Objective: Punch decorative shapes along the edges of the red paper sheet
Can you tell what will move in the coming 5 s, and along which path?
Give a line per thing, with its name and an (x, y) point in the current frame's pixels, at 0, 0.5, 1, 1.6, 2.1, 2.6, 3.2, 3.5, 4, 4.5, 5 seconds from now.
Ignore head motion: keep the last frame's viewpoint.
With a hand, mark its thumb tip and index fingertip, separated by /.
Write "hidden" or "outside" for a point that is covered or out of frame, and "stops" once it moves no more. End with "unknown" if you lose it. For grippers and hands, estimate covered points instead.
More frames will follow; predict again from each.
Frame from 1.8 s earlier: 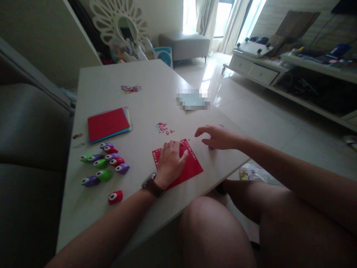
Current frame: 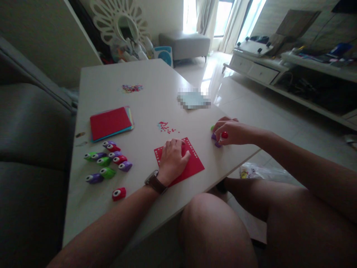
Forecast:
green craft punch: (108, 173) (108, 173) (108, 173) (108, 173) (108, 173) (108, 173) (116, 176) (110, 173) (198, 148) (202, 153) (202, 152)
right hand: (219, 142)/(220, 143) (213, 139)/(211, 138) (207, 148)/(199, 140) (205, 146)/(201, 142) (189, 139)/(188, 141) (128, 179)/(123, 177) (113, 181)/(110, 178) (113, 173)/(102, 174) (199, 148)/(197, 146) (203, 155)/(202, 153) (202, 155)/(202, 152)

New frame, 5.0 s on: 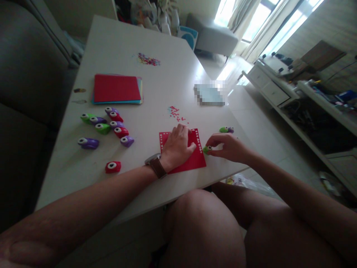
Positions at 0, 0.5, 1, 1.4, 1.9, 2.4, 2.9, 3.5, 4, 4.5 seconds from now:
green craft punch: (208, 150) (205, 154) (204, 156) (203, 155) (203, 156) (203, 156) (201, 157) (214, 145) (221, 147) hidden
left hand: (192, 142)/(191, 134) (191, 143)/(191, 135) (193, 143)/(192, 137) (194, 144)/(192, 139) (205, 150)/(193, 140) (207, 153)/(193, 138) (204, 151)/(193, 138) (196, 142)/(192, 140) (194, 144)/(192, 140) (193, 144)/(192, 140)
right hand: (208, 152)/(207, 149) (205, 156)/(204, 152) (205, 156)/(203, 154) (202, 155)/(201, 154) (202, 154)/(204, 152) (204, 154)/(205, 151) (204, 154)/(206, 153) (217, 147)/(215, 146) (220, 151)/(214, 151) (216, 140)/(209, 138)

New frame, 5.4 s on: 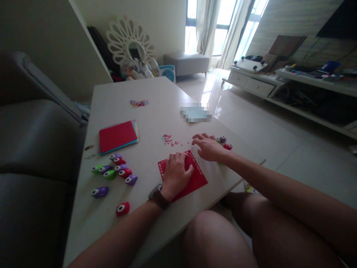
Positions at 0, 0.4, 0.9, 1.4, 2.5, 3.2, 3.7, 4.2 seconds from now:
purple craft punch: (131, 179) (131, 179) (131, 179) (131, 179) (131, 179) (131, 179) (131, 179) (142, 159)
right hand: (200, 150)/(192, 146) (196, 146)/(187, 141) (213, 146)/(208, 145) (214, 144)/(212, 146) (212, 150)/(210, 152) (185, 162)/(180, 165) (142, 183)/(131, 183) (138, 164)/(136, 167)

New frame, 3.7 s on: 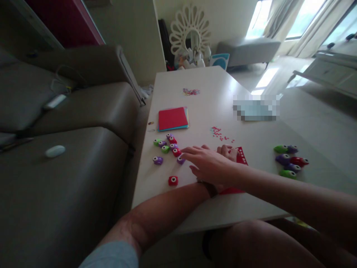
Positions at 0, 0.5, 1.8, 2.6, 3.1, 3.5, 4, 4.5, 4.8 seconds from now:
purple craft punch: (181, 159) (198, 144) (266, 173) (262, 173) (263, 172) (262, 173) (263, 171) (261, 173) (262, 175)
right hand: (192, 166)/(184, 161) (197, 147)/(195, 149) (265, 177)/(259, 174) (261, 177)/(256, 174) (262, 177)/(256, 174) (261, 176)/(255, 174) (262, 175)/(256, 174) (262, 176)/(256, 173) (264, 178)/(256, 175)

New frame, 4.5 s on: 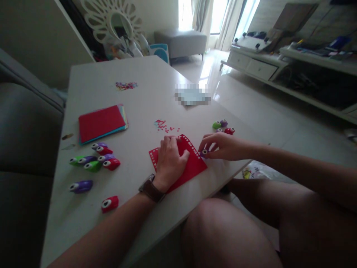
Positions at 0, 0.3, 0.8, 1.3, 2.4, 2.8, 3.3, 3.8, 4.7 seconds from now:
purple craft punch: (204, 153) (204, 155) (203, 160) (203, 161) (202, 158) (202, 159) (202, 153) (205, 139) (206, 143)
left hand: (184, 149)/(181, 142) (184, 149)/(181, 142) (184, 150)/(182, 142) (189, 153)/(185, 146) (201, 153)/(185, 146) (205, 156)/(186, 145) (194, 146)/(186, 146) (189, 148)/(185, 147) (189, 149)/(185, 147)
right hand: (204, 156)/(200, 155) (205, 158)/(200, 156) (204, 159)/(199, 157) (204, 159)/(202, 160) (199, 159)/(202, 158) (204, 157)/(201, 157) (201, 152)/(202, 150) (205, 143)/(201, 141) (202, 144)/(190, 142)

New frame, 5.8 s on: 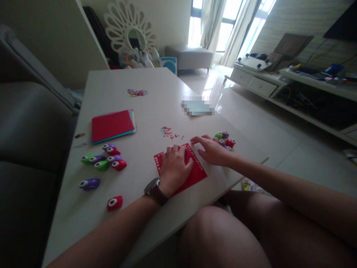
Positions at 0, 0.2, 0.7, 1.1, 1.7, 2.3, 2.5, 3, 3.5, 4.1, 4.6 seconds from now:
purple craft punch: hidden hidden hidden (211, 151) (222, 150) stops
right hand: (200, 151)/(190, 144) (201, 150)/(191, 142) (202, 146)/(190, 137) (210, 149)/(210, 151) (223, 159)/(218, 155) (222, 154)/(217, 151) stops

